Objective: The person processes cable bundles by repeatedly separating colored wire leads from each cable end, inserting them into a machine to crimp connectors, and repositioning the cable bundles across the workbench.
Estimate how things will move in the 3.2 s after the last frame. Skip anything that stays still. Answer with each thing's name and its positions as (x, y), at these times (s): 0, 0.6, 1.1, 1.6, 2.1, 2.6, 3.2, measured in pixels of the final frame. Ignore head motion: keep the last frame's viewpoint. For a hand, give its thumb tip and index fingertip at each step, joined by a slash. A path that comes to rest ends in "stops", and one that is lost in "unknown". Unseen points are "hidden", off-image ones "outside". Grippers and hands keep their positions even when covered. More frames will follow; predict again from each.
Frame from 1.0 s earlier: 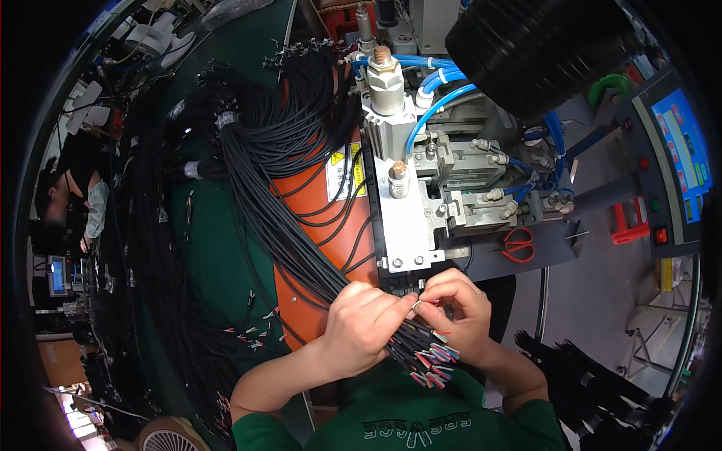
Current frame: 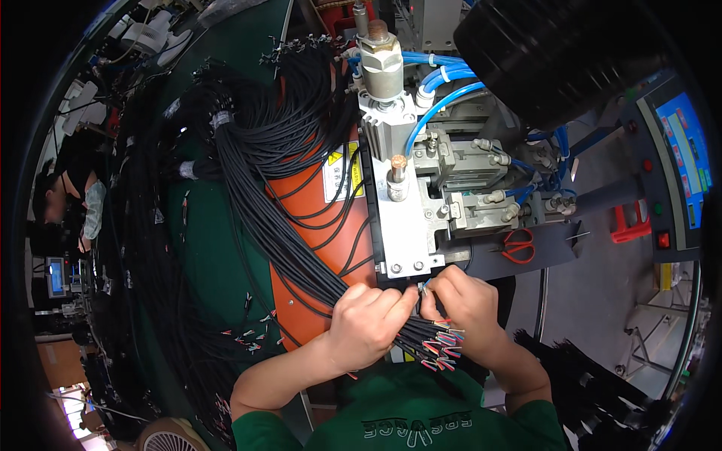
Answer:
left hand: (399, 318)/(410, 294) (396, 325)/(424, 291) (399, 318)/(419, 288) (384, 324)/(397, 302) (408, 326)/(411, 309) (408, 325)/(410, 307) (404, 338)/(405, 320)
right hand: (429, 294)/(434, 291) (429, 293)/(432, 287) (429, 289)/(431, 285) (432, 321)/(421, 304) (428, 316)/(422, 300) (437, 304)/(418, 298) (429, 314)/(417, 306)

